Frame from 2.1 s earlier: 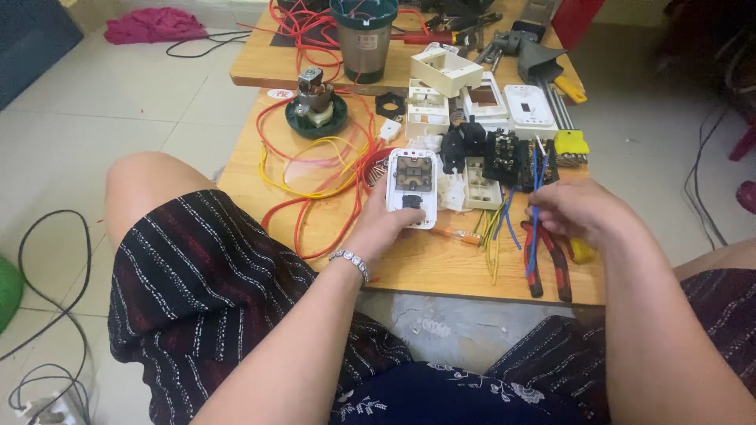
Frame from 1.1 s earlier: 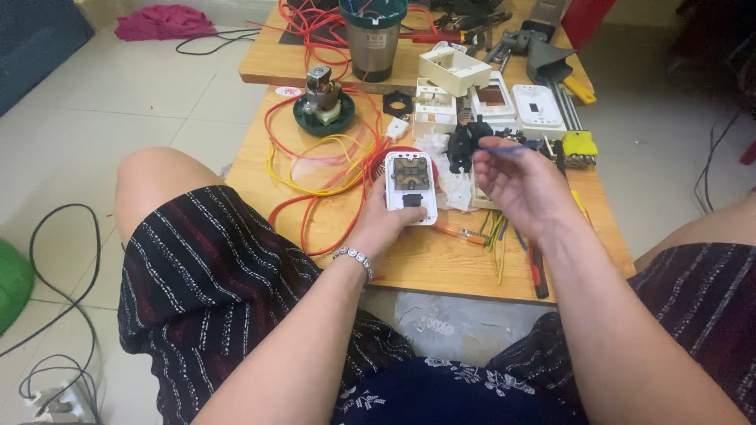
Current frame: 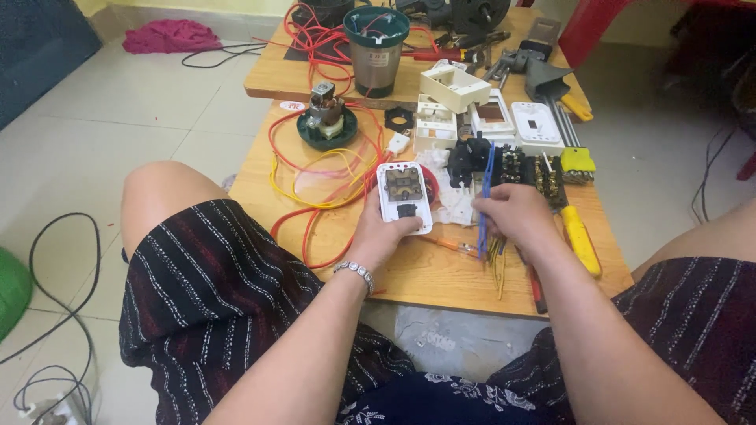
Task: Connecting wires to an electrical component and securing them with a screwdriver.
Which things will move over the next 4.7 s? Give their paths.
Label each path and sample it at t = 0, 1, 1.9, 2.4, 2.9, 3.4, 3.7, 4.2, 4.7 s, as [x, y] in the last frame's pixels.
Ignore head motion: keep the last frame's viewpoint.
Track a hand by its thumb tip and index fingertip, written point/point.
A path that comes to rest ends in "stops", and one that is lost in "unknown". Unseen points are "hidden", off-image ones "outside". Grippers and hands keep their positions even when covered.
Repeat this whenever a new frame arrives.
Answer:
blue wire piece: [486, 198] [494, 144] [497, 138] [472, 139] [441, 166] [436, 175] [438, 178] [438, 174] [490, 158]
blue wire piece: [484, 203] hidden hidden hidden hidden [524, 233] [524, 233] hidden hidden
left hand: [430, 223]/[393, 184] [437, 227]/[405, 190] [439, 226]/[404, 188] [436, 227]/[408, 193] [435, 223]/[406, 184] [437, 224]/[410, 185] [436, 227]/[413, 188] [439, 227]/[408, 185] [436, 227]/[403, 185]
right hand: [473, 207]/[485, 203] [473, 156]/[474, 156] [463, 159]/[465, 160] [440, 170]/[444, 168] [438, 190]/[438, 195] [429, 207]/[430, 211] [427, 207]/[430, 210] [435, 207]/[433, 207] [483, 156]/[463, 173]

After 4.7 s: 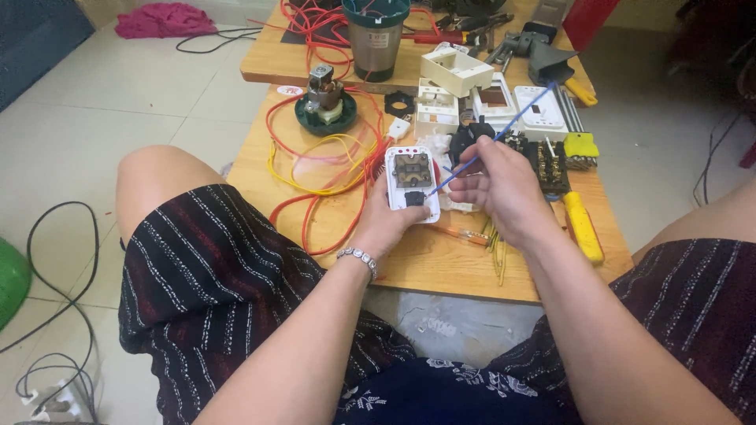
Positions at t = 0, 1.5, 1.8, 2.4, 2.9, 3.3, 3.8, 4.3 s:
white switch and socket plate: [412, 183] [423, 211] [427, 214] [432, 221] stops
left hand: [437, 213]/[403, 170] [438, 238]/[405, 174] [438, 230]/[406, 184] [441, 206]/[427, 177] [424, 201]/[421, 195] [420, 199]/[417, 199] [424, 204]/[425, 205] [420, 203]/[422, 204]
right hand: [486, 138]/[465, 156] [476, 149]/[474, 148] [475, 152]/[474, 149] [468, 156]/[468, 155] [458, 163]/[459, 163] stops

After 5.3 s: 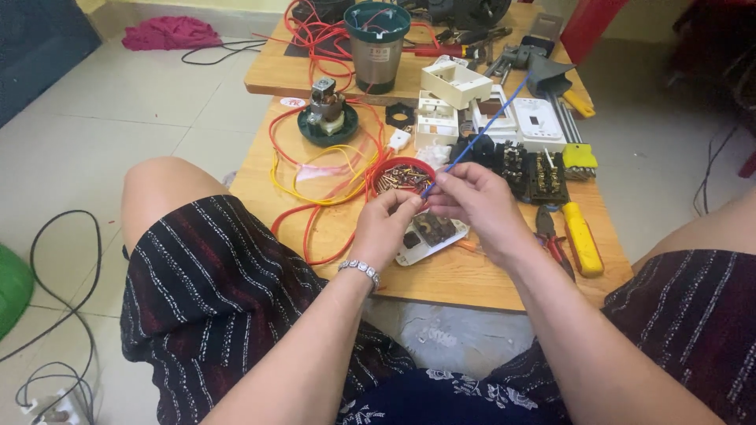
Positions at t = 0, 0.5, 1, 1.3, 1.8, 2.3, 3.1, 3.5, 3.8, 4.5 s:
white switch and socket plate: [430, 234] [430, 234] [430, 234] [430, 234] [431, 232] [431, 239] [411, 198] stops
blue wire piece: [476, 138] [486, 143] [489, 146] [503, 145] [501, 149] [493, 160] [504, 138] [497, 134] stops
left hand: [418, 204]/[421, 204] [420, 204]/[423, 202] [418, 202]/[424, 201] [413, 222]/[404, 218] [432, 266]/[402, 223] [424, 214]/[415, 234] [415, 209]/[403, 189] stops
right hand: [439, 176]/[439, 176] [443, 177]/[443, 180] [446, 179]/[446, 181] [461, 175]/[462, 179] [461, 182]/[463, 187] [455, 185]/[458, 191] [461, 170]/[461, 172] [450, 175]/[451, 175] [446, 176]/[447, 177] [444, 180]/[444, 180]

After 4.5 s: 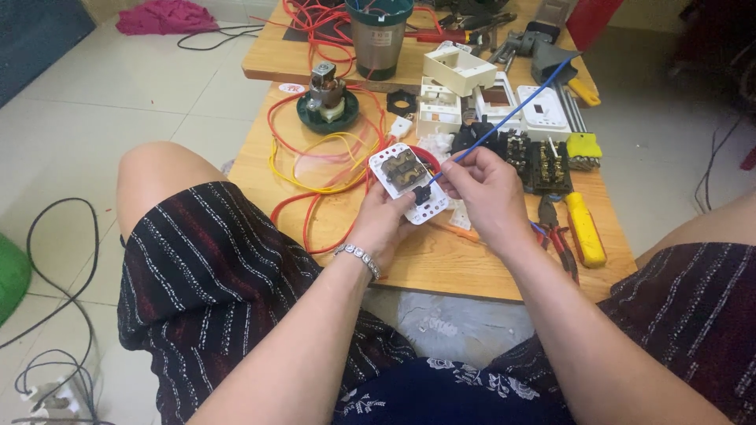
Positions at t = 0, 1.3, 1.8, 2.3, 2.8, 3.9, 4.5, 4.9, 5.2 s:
white switch and socket plate: [409, 183] [406, 187] [400, 188] [393, 179] [392, 177] [421, 183] [419, 182] [419, 178] [405, 174]
blue wire piece: [502, 122] [466, 124] [445, 106] [411, 97] [401, 93] [405, 86] [364, 91] [380, 87] [376, 77]
small orange screwdriver: [464, 234] [464, 234] [464, 234] [442, 226] [464, 208] [464, 203] [461, 203] [457, 204] [447, 181]
left hand: [413, 194]/[404, 178] [439, 193]/[409, 180] [435, 190]/[407, 186] [421, 178]/[400, 173] [418, 171]/[402, 170] [416, 172]/[413, 153] [405, 173]/[398, 166] [404, 167]/[402, 165] [398, 168]/[394, 167]
right hand: [447, 167]/[447, 167] [427, 185]/[430, 185] [428, 181]/[437, 168] [450, 233]/[450, 228] [461, 215]/[457, 209] [439, 182]/[438, 191] [437, 185]/[438, 192] [431, 182]/[431, 187] [432, 189]/[431, 183]

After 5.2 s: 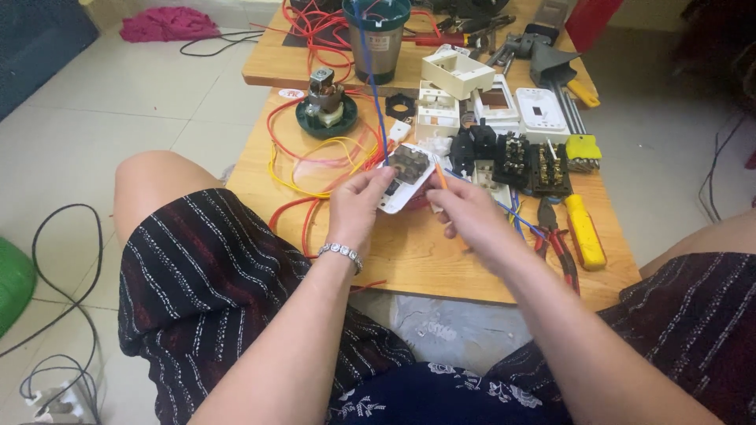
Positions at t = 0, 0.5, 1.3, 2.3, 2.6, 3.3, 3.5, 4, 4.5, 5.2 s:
blue wire piece: [372, 80] [362, 82] [372, 84] [364, 82] [390, 110] [353, 85] [364, 85] stops
small orange screwdriver: [443, 183] [427, 195] [424, 197] [422, 192] [422, 192] [421, 190] [422, 191] [427, 195] stops
right hand: [430, 191]/[429, 185] [437, 212]/[437, 199] [433, 213]/[435, 203] [434, 204]/[431, 197] [433, 204]/[429, 196] [434, 201]/[430, 194] [433, 202]/[432, 196] [434, 210]/[429, 196] [439, 208]/[437, 196] [441, 209]/[439, 194]

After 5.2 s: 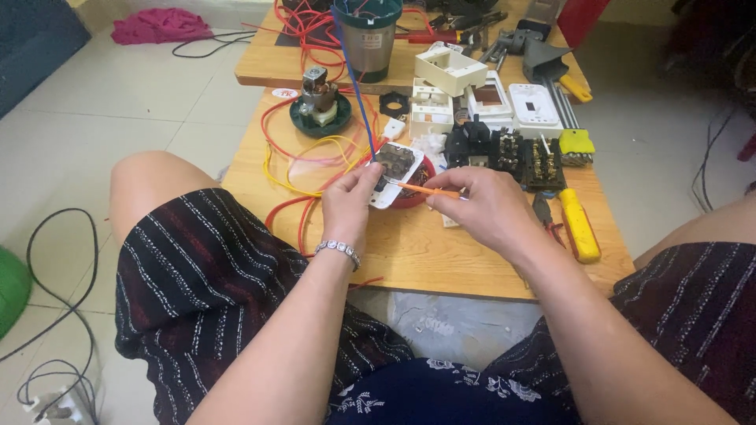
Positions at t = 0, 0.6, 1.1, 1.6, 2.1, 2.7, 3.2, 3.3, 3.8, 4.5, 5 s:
blue wire piece: [357, 85] [358, 78] [366, 80] [367, 82] [369, 82] [373, 85] [376, 89] [377, 85] [380, 84] stops
right hand: [435, 205]/[432, 191] [433, 205]/[428, 191] [433, 207]/[429, 196] [431, 211]/[430, 198] [433, 210]/[430, 195] [435, 209]/[428, 200] [431, 211]/[427, 201] [433, 207]/[428, 204] [432, 208]/[428, 200] [431, 196]/[421, 209] [423, 211]/[421, 199]

